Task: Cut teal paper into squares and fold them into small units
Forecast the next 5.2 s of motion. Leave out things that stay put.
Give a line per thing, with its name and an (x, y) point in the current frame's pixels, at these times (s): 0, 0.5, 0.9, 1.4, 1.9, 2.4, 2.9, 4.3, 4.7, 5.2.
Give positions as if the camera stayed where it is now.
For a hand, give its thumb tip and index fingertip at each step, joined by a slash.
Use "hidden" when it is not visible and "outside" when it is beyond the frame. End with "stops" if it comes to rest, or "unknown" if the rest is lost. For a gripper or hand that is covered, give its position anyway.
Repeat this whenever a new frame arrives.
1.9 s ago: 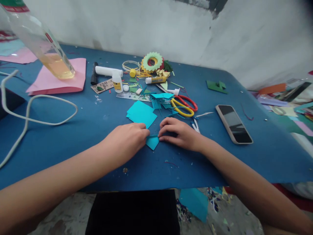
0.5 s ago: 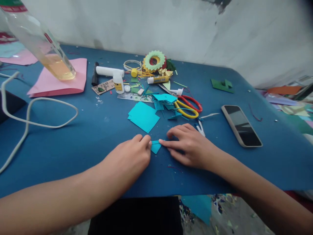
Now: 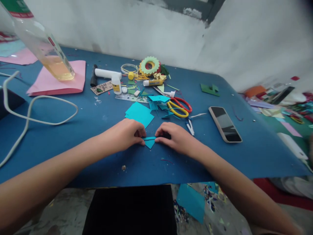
small folded teal paper unit: (150, 142) (153, 140) (162, 141) (160, 132) (161, 123) (157, 124) (156, 122) (176, 117) hidden hidden
teal paper square: (140, 114) (140, 114) (140, 114) (140, 114) (140, 114) (140, 114) (140, 114) (140, 113) (154, 112) (160, 121)
left hand: (144, 142)/(145, 140) (152, 141)/(149, 141) (162, 141)/(158, 136) (161, 136)/(153, 134) (157, 127)/(159, 125) (155, 128)/(156, 127) (153, 126)/(154, 126) (136, 109)/(134, 109) (146, 112)/(143, 110) (160, 131)/(158, 120)
right hand: (155, 139)/(157, 138) (158, 137)/(158, 137) (157, 139)/(159, 131) (160, 134)/(156, 132) (160, 127)/(159, 124) (159, 125)/(154, 125) (159, 126)/(152, 123) (178, 113)/(178, 111) (160, 128)/(155, 118) (161, 124)/(164, 115)

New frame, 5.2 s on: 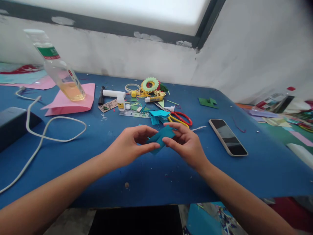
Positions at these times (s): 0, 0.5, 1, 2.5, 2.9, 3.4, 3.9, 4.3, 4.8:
teal paper square: (161, 138) (161, 142) (162, 142) (150, 157) (152, 160) (155, 153) (150, 143) (156, 145) (157, 141)
left hand: (162, 147)/(160, 137) (160, 149)/(157, 145) (160, 151)/(157, 146) (159, 151)/(148, 154) (154, 132)/(151, 135) (159, 138)/(153, 141) (155, 132)/(148, 128) (157, 137)/(151, 134) (157, 147)/(155, 142)
right hand: (163, 140)/(165, 131) (161, 140)/(165, 143) (160, 141)/(166, 144) (151, 160)/(155, 160) (150, 164)/(159, 166) (152, 161)/(157, 163) (155, 145)/(157, 148) (158, 141)/(159, 136) (158, 145)/(158, 133)

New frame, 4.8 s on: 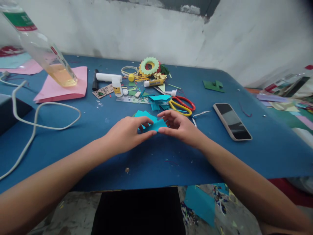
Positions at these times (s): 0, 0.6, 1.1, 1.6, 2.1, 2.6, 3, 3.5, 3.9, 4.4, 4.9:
teal paper square: (156, 126) (153, 126) (155, 140) (157, 141) (155, 142) (155, 143) (154, 143) (155, 143) (157, 143) (152, 135) (157, 133)
left hand: (156, 133)/(154, 128) (160, 134)/(157, 126) (152, 131)/(156, 123) (150, 132)/(150, 130) (150, 131)/(152, 133) (151, 132)/(151, 133) (150, 133)/(152, 134) (146, 133)/(152, 134) (145, 138)/(150, 136) (144, 132)/(148, 132) (147, 142)/(155, 132)
right hand: (157, 130)/(157, 119) (156, 130)/(157, 116) (162, 133)/(154, 128) (160, 132)/(156, 131) (160, 138)/(155, 137) (160, 139)/(155, 139) (160, 139)/(154, 139) (163, 142)/(156, 140) (162, 146)/(162, 137) (162, 143)/(155, 143) (159, 143)/(156, 131)

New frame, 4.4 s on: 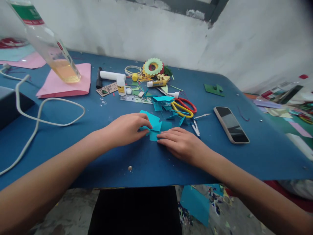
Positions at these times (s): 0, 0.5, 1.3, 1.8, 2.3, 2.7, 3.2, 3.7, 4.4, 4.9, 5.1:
teal paper square: (156, 135) (160, 133) (162, 130) (162, 128) (161, 129) (161, 129) (161, 129) (161, 129) (158, 132) stops
left hand: (148, 132)/(152, 132) (150, 142)/(158, 132) (158, 139)/(159, 140) (154, 144)/(162, 137) (151, 142)/(161, 137) (152, 143)/(161, 139) (150, 141)/(158, 137) (150, 143)/(161, 138) (154, 136)/(155, 139) (156, 135)/(155, 137) (152, 139)/(156, 142)
right hand: (165, 143)/(158, 142) (162, 143)/(159, 131) (169, 136)/(164, 135) (164, 130)/(167, 132) (163, 129)/(166, 133) (164, 129)/(167, 133) (163, 130)/(167, 132) (163, 129)/(166, 133) (161, 132)/(164, 134) (159, 134)/(161, 135) (160, 140)/(160, 139)

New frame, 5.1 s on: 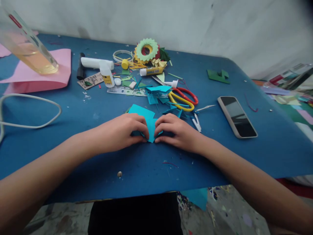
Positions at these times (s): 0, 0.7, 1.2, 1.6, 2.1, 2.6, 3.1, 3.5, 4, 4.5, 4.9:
left hand: (145, 140)/(149, 142) (149, 138)/(149, 141) (149, 137)/(148, 136) (147, 144)/(149, 146) (148, 149)/(150, 148) (150, 156)/(149, 148) (153, 162)/(151, 147) (142, 141)/(147, 142) (150, 133)/(149, 132) stops
right hand: (154, 139)/(154, 139) (152, 136)/(154, 135) (152, 133)/(154, 133) (151, 132)/(154, 133) (152, 132)/(154, 133) (153, 131)/(154, 132) (152, 131)/(154, 132) (153, 132)/(153, 132) (153, 132)/(154, 133) (154, 132)/(154, 134) (154, 139)/(153, 138)

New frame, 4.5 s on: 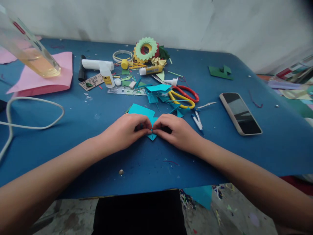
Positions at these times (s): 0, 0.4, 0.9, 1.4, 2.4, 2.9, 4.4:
teal paper square: (152, 131) (152, 130) (152, 130) (151, 131) (150, 129) (150, 129) (152, 138)
left hand: (151, 131)/(149, 132) (150, 132)/(150, 132) (149, 131)/(150, 133) (147, 136)/(151, 132) (143, 136)/(144, 139) (146, 138)/(146, 138) (149, 136)/(145, 127)
right hand: (154, 131)/(155, 133) (154, 137)/(153, 137) (153, 142)/(153, 137) (160, 132)/(157, 136) (153, 139)/(151, 141) (153, 132)/(157, 135) (153, 128)/(151, 129)

